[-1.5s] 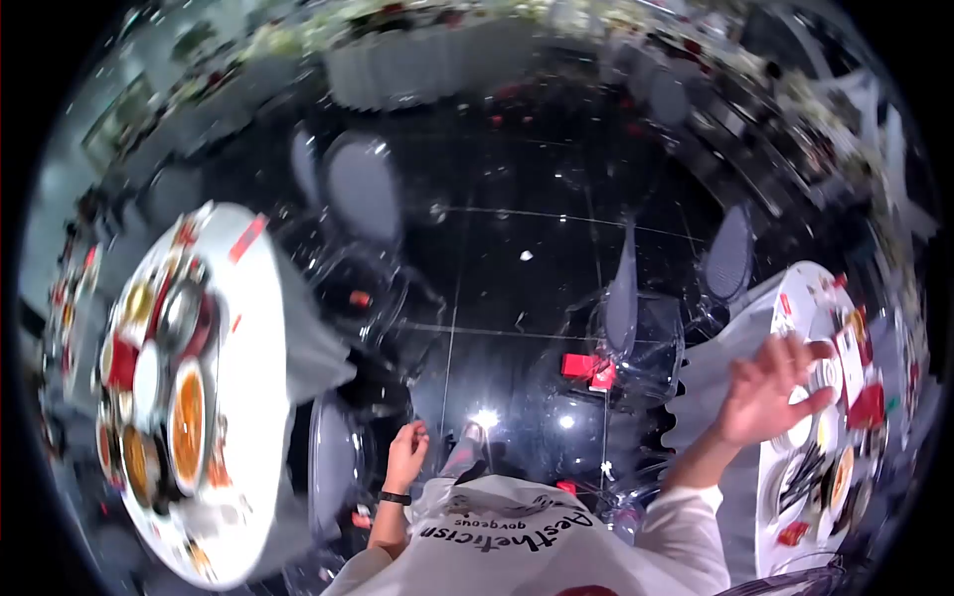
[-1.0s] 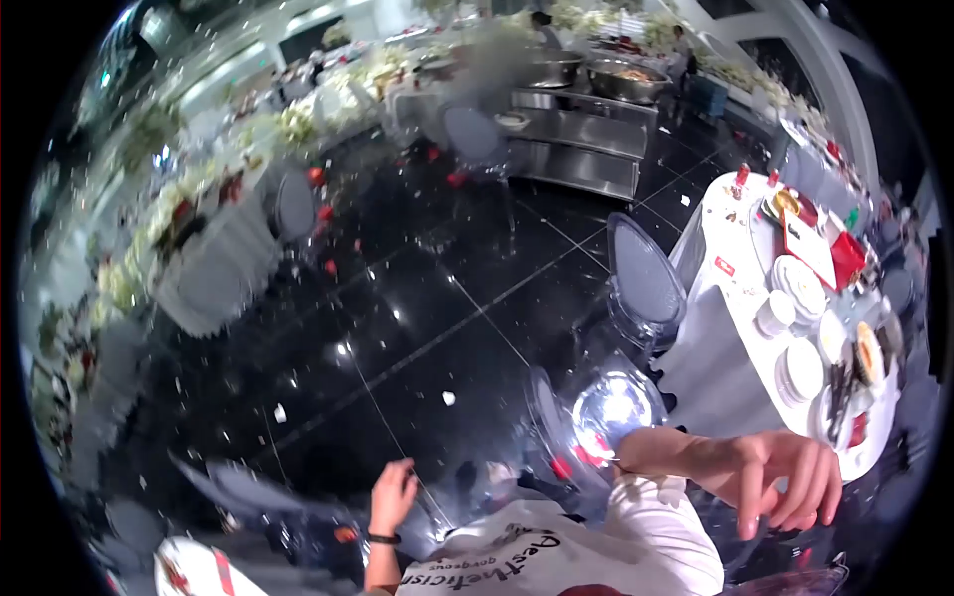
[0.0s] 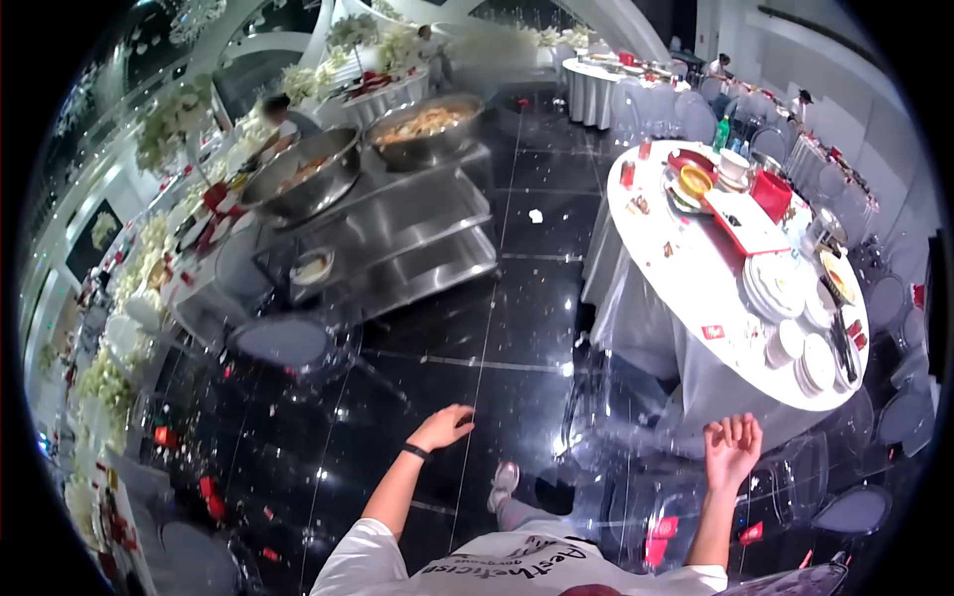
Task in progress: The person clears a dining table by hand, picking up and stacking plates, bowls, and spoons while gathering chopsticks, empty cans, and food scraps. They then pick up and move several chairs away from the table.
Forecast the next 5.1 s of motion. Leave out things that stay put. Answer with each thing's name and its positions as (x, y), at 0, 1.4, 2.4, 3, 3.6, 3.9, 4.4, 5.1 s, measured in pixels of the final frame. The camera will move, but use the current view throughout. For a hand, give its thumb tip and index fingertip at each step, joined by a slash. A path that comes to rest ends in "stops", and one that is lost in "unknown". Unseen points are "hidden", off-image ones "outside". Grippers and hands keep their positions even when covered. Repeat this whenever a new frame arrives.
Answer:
pair of black chopsticks: hidden hidden hidden hidden (621, 76) (619, 73) (611, 68) (595, 70)
small white bowl: hidden hidden hidden hidden (623, 73) (623, 73) (623, 73) (601, 72)
white ceramic spoon: hidden hidden hidden hidden hidden (622, 68) (623, 71) (602, 72)
left hand: (472, 426)/(472, 410) (524, 123)/(521, 125) (515, 105)/(514, 107) (550, 90)/(549, 90) (610, 72)/(610, 72) (609, 67)/(609, 67) (606, 61)/(606, 62) (589, 64)/(588, 63)
right hand: (757, 418)/(751, 419) (569, 95)/(566, 95) (574, 97)/(573, 97) (593, 68)/(591, 69) (613, 69)/(612, 71) (613, 67)/(612, 68) (625, 70)/(628, 71) (605, 70)/(606, 71)

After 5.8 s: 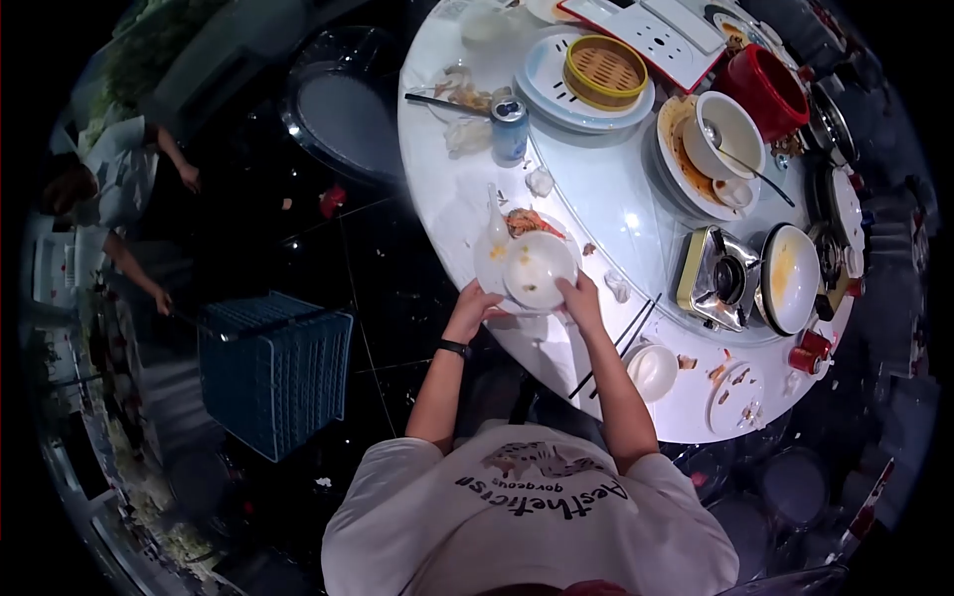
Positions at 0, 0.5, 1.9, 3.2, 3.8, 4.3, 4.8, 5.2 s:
pair of black chopsticks: (617, 346) (617, 346) (617, 346) (679, 357) (794, 285) (786, 296) stops
small white bowl: (651, 372) hidden (649, 371) (629, 357) stops
white ceramic spoon: (648, 375) (648, 375) (648, 375) (648, 375) (648, 375) (648, 375) (660, 380) (672, 384)
small white bowl with yellow stains: (540, 270) (648, 364) (682, 400) stops
white plate with bone scraps: (736, 399) (736, 399) (735, 398) (764, 432) (768, 442) (758, 472) (746, 482) (757, 459)
white plate with yellow stain: (522, 256) (538, 272) stops
left hand: (501, 294)/(502, 280) (483, 230)/(490, 226) (656, 404)/(632, 398) (661, 403)/(658, 379) (769, 319)/(771, 309) (796, 379)/(801, 366) (628, 392)/(624, 393) (674, 419)/(671, 427)
right hand: (557, 277)/(554, 271) (656, 380)/(652, 375) (734, 437)/(736, 438) (771, 457)/(768, 459) (775, 473)/(774, 467) (758, 502)/(758, 497) (743, 510)/(741, 507) (758, 488)/(758, 484)

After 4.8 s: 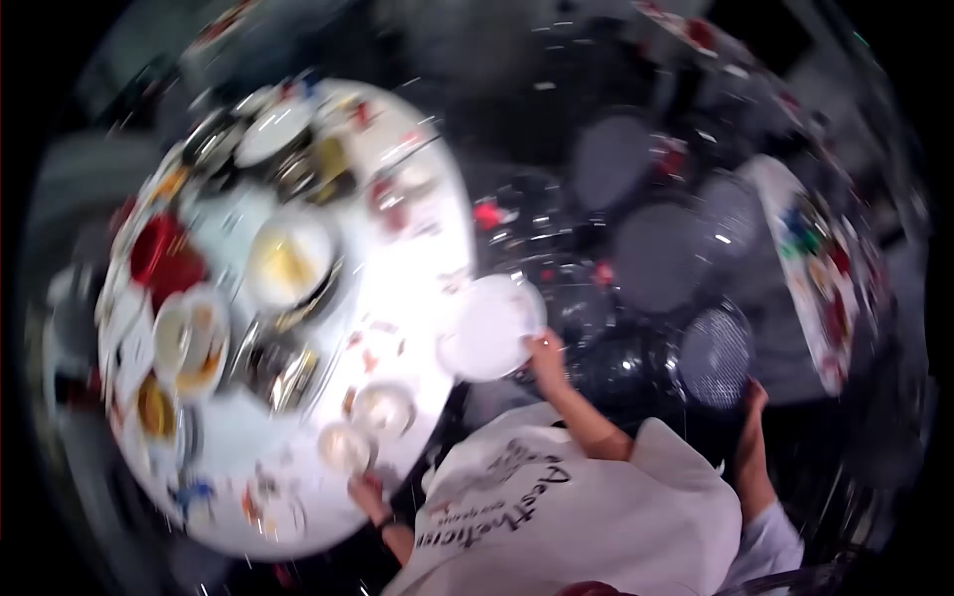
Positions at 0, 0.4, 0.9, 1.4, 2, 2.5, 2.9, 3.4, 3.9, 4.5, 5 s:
white ceramic spoon: (353, 446) (333, 456) (282, 283) hidden hidden hidden hidden hidden hidden hidden hidden
white plate with bone scraps: (493, 326) (460, 312) (410, 279) (399, 283) (395, 295) stops
left hand: (358, 473)/(361, 474) (338, 475)/(347, 478) (276, 273)/(280, 284) (341, 364)/(337, 371) (459, 311)/(456, 309) (536, 369)/(530, 363) (539, 390)/(530, 379) (560, 384)/(550, 370) (563, 385)/(550, 366) (536, 390)/(524, 370) (484, 401)/(469, 380)
right hand: (524, 338)/(522, 338) (498, 313)/(493, 312) (442, 274)/(437, 273) (433, 275)/(431, 280) (505, 322)/(497, 326) (616, 444)/(613, 445) (619, 483)/(616, 484) (629, 486)/(623, 485) (630, 479)/(625, 479) (635, 432)/(629, 424) (579, 378)/(566, 366)

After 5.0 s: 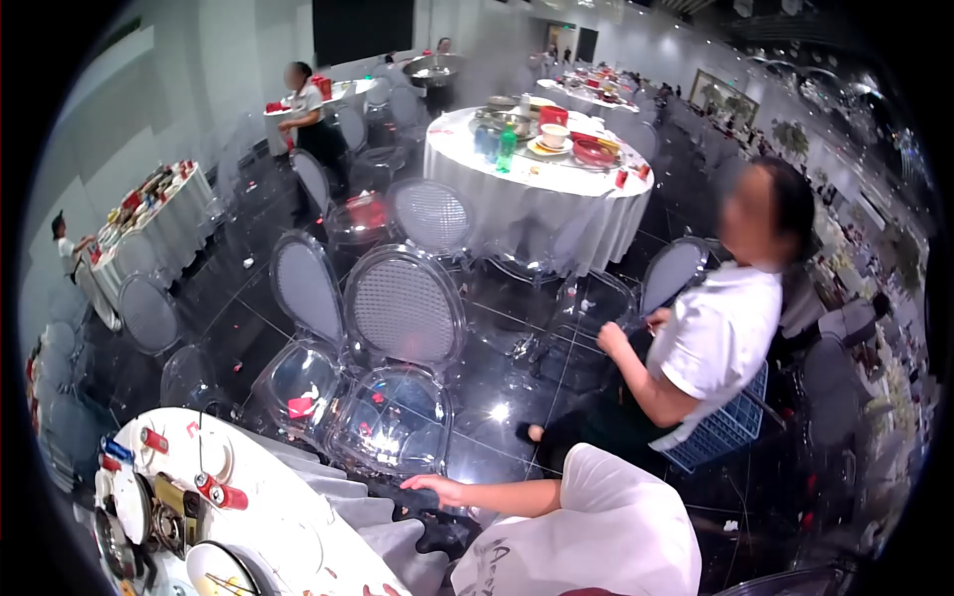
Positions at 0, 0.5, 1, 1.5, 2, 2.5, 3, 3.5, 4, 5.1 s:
left hand: (389, 560)/(368, 558) outside outside outside outside outside outside unknown
right hand: (417, 485)/(403, 485) (428, 502)/(415, 504) (408, 521)/(398, 524) (393, 543)/(387, 549) outside outside outside outside outside (297, 512)/(300, 510)

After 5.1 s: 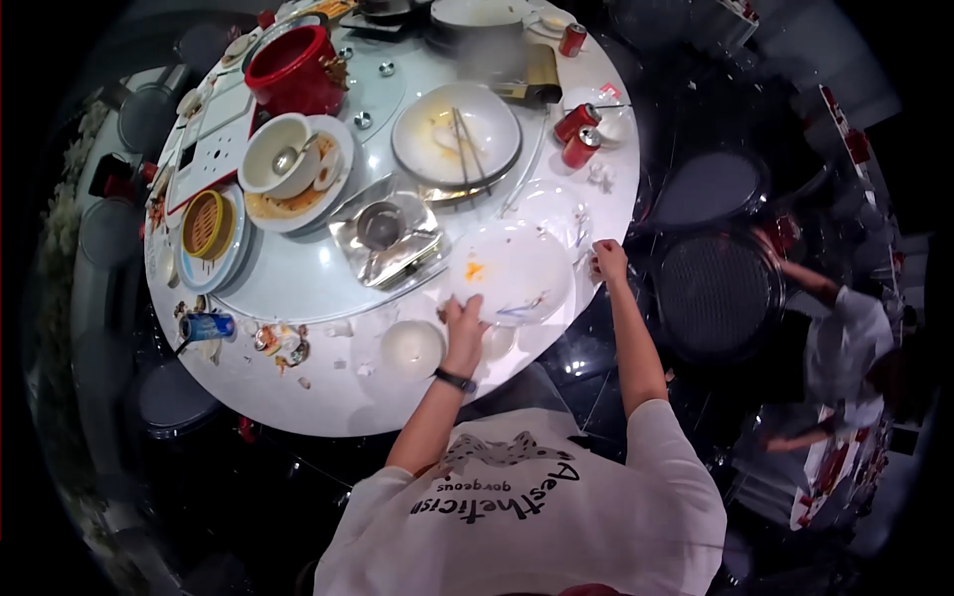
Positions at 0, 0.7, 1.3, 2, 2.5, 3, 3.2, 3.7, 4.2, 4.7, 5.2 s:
small white bowl: (413, 349) (413, 349) (413, 349) (413, 349) (413, 349) (413, 349) (413, 349) (408, 351) (426, 357) (447, 342) (443, 345)
white plate with yellow stain: (511, 273) (554, 217) stops
small white bowl: (613, 128) (614, 120) (661, 121) (624, 173) (569, 186) (599, 186) (563, 236) (486, 318) (460, 335) hidden hidden
pair of black chopsticks: (611, 106) (611, 106) (654, 103) (471, 121) (458, 153) stops
white ceramic spoon: hidden (608, 127) (650, 130) (606, 187) (551, 206) (429, 123) (433, 143) (441, 139) stops
plain white plate: (611, 136) (611, 136) (611, 136) (611, 136) (611, 136) (611, 136) (611, 136) (611, 136) (611, 136) (603, 111) (599, 215)
left hand: (472, 301)/(469, 286) (536, 268)/(528, 265) (645, 123)/(643, 101) (481, 110)/(487, 103) (513, 140)/(533, 129) (429, 135)/(426, 134) (442, 146)/(427, 143) (390, 362)/(383, 364) (416, 364)/(413, 361) (440, 330)/(430, 326) (513, 246)/(508, 248)
right hand: (599, 242)/(599, 244) (620, 132)/(619, 130) (675, 135)/(670, 128) (639, 187)/(632, 181) (590, 189)/(581, 184) (614, 200)/(606, 192) (584, 238)/(577, 228) (506, 311)/(505, 298) (552, 237)/(544, 237) (625, 127)/(623, 132) (642, 216)/(641, 217)

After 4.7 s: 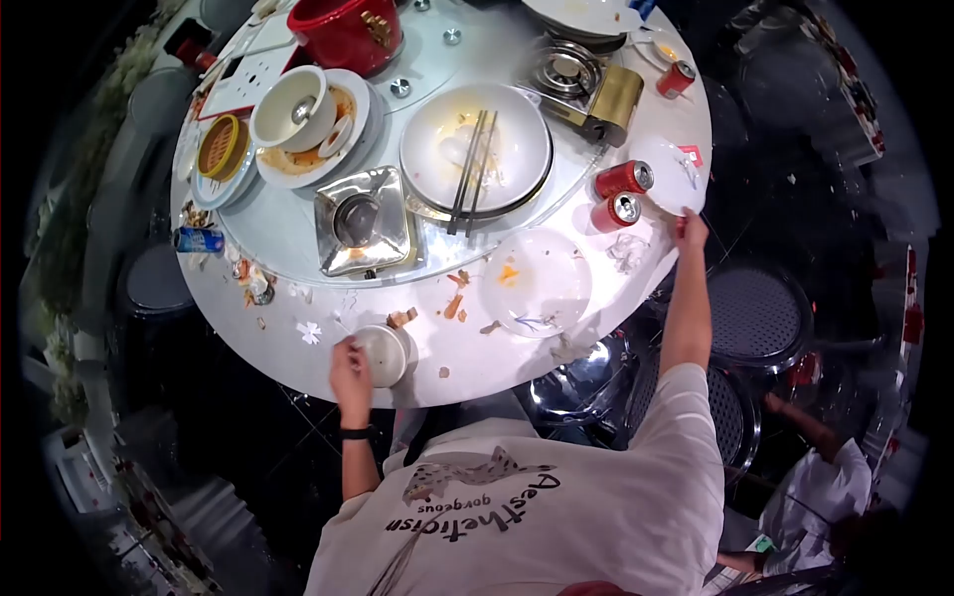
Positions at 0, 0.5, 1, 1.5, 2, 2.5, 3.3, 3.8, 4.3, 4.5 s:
pair of black chopsticks: (474, 171) (474, 171) (474, 171) (474, 171) (480, 137) (522, 146) stops
pair of black chopsticks: (467, 171) (467, 171) (467, 171) (467, 171) (478, 137) (522, 146) stops
plain white plate: (669, 177) (598, 296) (544, 278) (512, 282) stops
white plate with brown food residue: hidden hidden hidden (191, 222) (191, 222) (191, 222) (191, 222) (191, 222) (166, 215) (149, 213)
pair of black chopsticks: hidden hidden hidden (175, 244) (175, 244) (175, 244) (175, 244) (183, 238) (141, 244) (127, 246)
white ceramic spoon: hidden hidden hidden hidden hidden hidden hidden (178, 249) (138, 259) (141, 275)
left hand: (365, 352)/(358, 343) (486, 291)/(484, 287) (436, 331)/(427, 315) (373, 363)/(361, 346) (329, 381)/(327, 364) (219, 389)/(217, 383) (158, 251)/(156, 251) (172, 223)/(174, 223) (154, 221)/(157, 218) (142, 228)/(140, 225)
right hand: (684, 207)/(681, 210) (641, 323)/(640, 323) (578, 289)/(601, 282) (482, 237)/(485, 227) (466, 170)/(477, 167) (330, 246)/(323, 231) (158, 263)/(160, 266) (180, 253)/(183, 243) (146, 255)/(142, 244) (133, 261)/(127, 247)

